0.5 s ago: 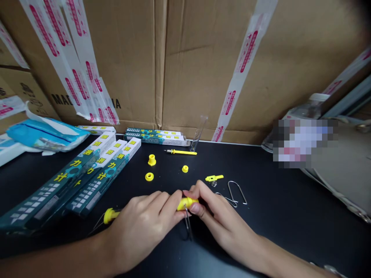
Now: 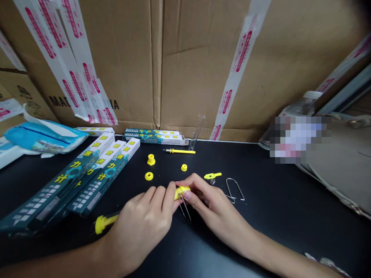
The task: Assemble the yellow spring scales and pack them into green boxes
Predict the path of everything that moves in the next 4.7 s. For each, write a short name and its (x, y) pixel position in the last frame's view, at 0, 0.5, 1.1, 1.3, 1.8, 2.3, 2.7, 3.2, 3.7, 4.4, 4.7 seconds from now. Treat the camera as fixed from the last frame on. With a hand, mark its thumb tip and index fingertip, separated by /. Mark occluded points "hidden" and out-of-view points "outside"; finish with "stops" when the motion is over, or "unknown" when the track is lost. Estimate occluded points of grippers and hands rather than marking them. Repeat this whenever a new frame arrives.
yellow spring scale with clear tube and wire handle: (144, 208) (148, 201) (161, 213) (157, 218) (157, 224) (159, 227) (160, 225) (155, 222) (156, 224) (156, 229) (155, 229)
left hand: (176, 198)/(174, 189) (176, 194)/(178, 182) (183, 207)/(189, 174) (184, 207)/(188, 183) (184, 212)/(187, 184) (195, 206)/(187, 190) (195, 203)/(187, 189) (186, 206)/(187, 189) (186, 205)/(189, 185) (190, 205)/(191, 187) (187, 206)/(187, 184)
right hand: (184, 192)/(179, 196) (188, 200)/(186, 208) (198, 189)/(193, 199) (192, 192)/(188, 202) (189, 193)/(196, 210) (183, 202)/(200, 209) (185, 208)/(203, 211) (188, 190)/(191, 193) (186, 199)/(189, 198) (181, 200)/(197, 208) (190, 191)/(195, 212)

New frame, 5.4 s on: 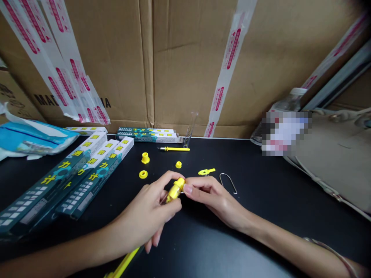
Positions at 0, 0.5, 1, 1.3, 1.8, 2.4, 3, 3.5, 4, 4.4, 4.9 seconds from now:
yellow spring scale with clear tube and wire handle: (149, 227) (145, 227) (143, 222) (141, 222) (141, 226) (140, 219) (143, 226) (145, 223) (146, 223) (141, 221) (141, 223)
left hand: (182, 201)/(182, 178) (183, 203)/(184, 179) (182, 199)/(165, 190) (178, 212)/(167, 198) (180, 214)/(168, 209) (183, 199)/(176, 179) (185, 203)/(187, 187) (182, 202)/(187, 186) (182, 200)/(186, 187) (180, 201)/(180, 182) (176, 217)/(181, 190)
right hand: (184, 188)/(192, 205) (183, 191)/(197, 208) (186, 186)/(177, 170) (180, 202)/(175, 189) (179, 203)/(184, 204) (184, 193)/(184, 174) (188, 198)/(186, 212) (188, 192)/(192, 213) (184, 189)/(191, 211) (190, 179)/(183, 178) (178, 202)/(174, 196)

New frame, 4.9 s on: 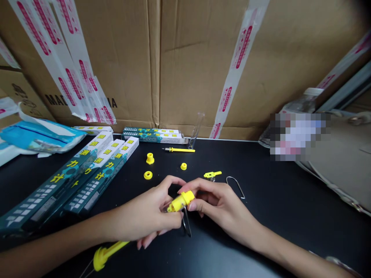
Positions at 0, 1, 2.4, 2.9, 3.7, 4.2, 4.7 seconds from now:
yellow spring scale with clear tube and wire handle: (146, 225) (151, 221) (155, 218) (153, 211) (154, 223) (154, 224) (153, 218)
left hand: (182, 221)/(186, 192) (192, 209)/(179, 200) (191, 200)/(177, 197) (177, 178)/(181, 202) (185, 188)/(181, 215) (188, 198)/(175, 200) (182, 192)/(168, 191)
right hand: (184, 205)/(180, 198) (187, 195)/(181, 195) (191, 192)/(183, 185) (183, 211)/(181, 171) (184, 196)/(175, 192) (188, 197)/(188, 170) (188, 200)/(182, 205)

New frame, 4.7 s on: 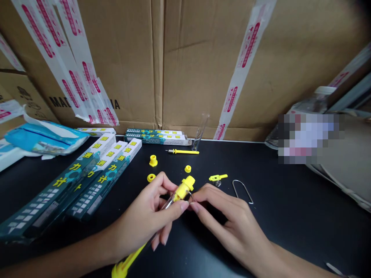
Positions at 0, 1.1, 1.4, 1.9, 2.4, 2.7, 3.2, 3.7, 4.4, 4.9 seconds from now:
yellow spring scale with clear tube and wire handle: (158, 225) (158, 226) (160, 227) (165, 232) (165, 234) (160, 216) (166, 202) (162, 207) (159, 205) (163, 207)
left hand: (188, 198)/(172, 196) (189, 199)/(172, 198) (185, 192)/(173, 198) (197, 218)/(177, 209) (198, 227)/(179, 213) (184, 219)/(185, 212) (162, 204)/(188, 206) (159, 213)/(185, 214) (159, 210)/(184, 209) (167, 207)/(183, 208)
right hand: (194, 206)/(188, 211) (192, 195)/(190, 206) (192, 200)/(196, 198) (194, 215)/(183, 196) (199, 225)/(182, 192) (208, 214)/(188, 198) (206, 204)/(198, 210) (203, 204)/(197, 217) (206, 207)/(198, 220) (208, 211)/(189, 202)

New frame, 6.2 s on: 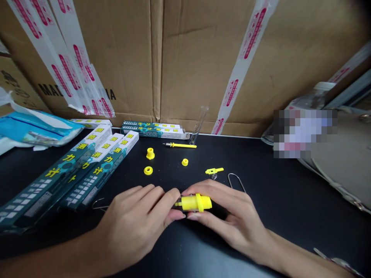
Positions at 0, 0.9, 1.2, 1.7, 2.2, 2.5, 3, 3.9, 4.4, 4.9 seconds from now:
yellow spring scale with clear tube and wire handle: (161, 205) (163, 203) (164, 203) (164, 202) (160, 196) (158, 193) (157, 198) (164, 191) (165, 193) (164, 196)
left hand: (182, 209)/(179, 197) (185, 208)/(180, 196) (187, 211)/(181, 200) (185, 210)/(180, 201) (175, 197)/(173, 194) (169, 192)/(175, 179) (190, 188)/(198, 183) (228, 215)/(203, 207) (226, 202)/(204, 207) (227, 208)/(204, 208)
right hand: (191, 218)/(185, 201) (191, 214)/(184, 186) (192, 206)/(186, 199) (191, 208)/(186, 197) (182, 215)/(183, 180) (184, 205)/(194, 204) (188, 200)/(186, 200) (185, 200)/(183, 209) (189, 199)/(183, 209) (188, 205)/(200, 218)

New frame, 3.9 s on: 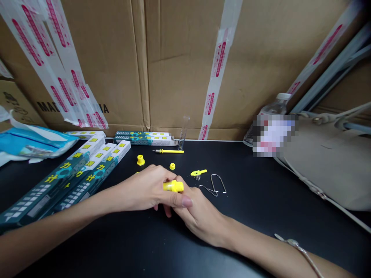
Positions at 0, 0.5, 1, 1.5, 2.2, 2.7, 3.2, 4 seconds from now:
yellow spring scale with clear tube and wire handle: (150, 191) (151, 193) (149, 195) (145, 194) (187, 169) (183, 166) (186, 173) (186, 177)
left hand: (198, 205)/(183, 203) (198, 195)/(184, 203) (198, 200)/(183, 204) (194, 207)/(186, 193) (174, 187)/(176, 197) (168, 184)/(169, 180) (172, 195)/(174, 194) (174, 196)/(177, 202)
right hand: (167, 198)/(167, 207) (171, 197)/(168, 207) (170, 202)/(181, 213) (171, 200)/(167, 193) (209, 150)/(194, 149) (208, 149)/(193, 141) (207, 147)/(194, 143) (201, 152)/(193, 147)

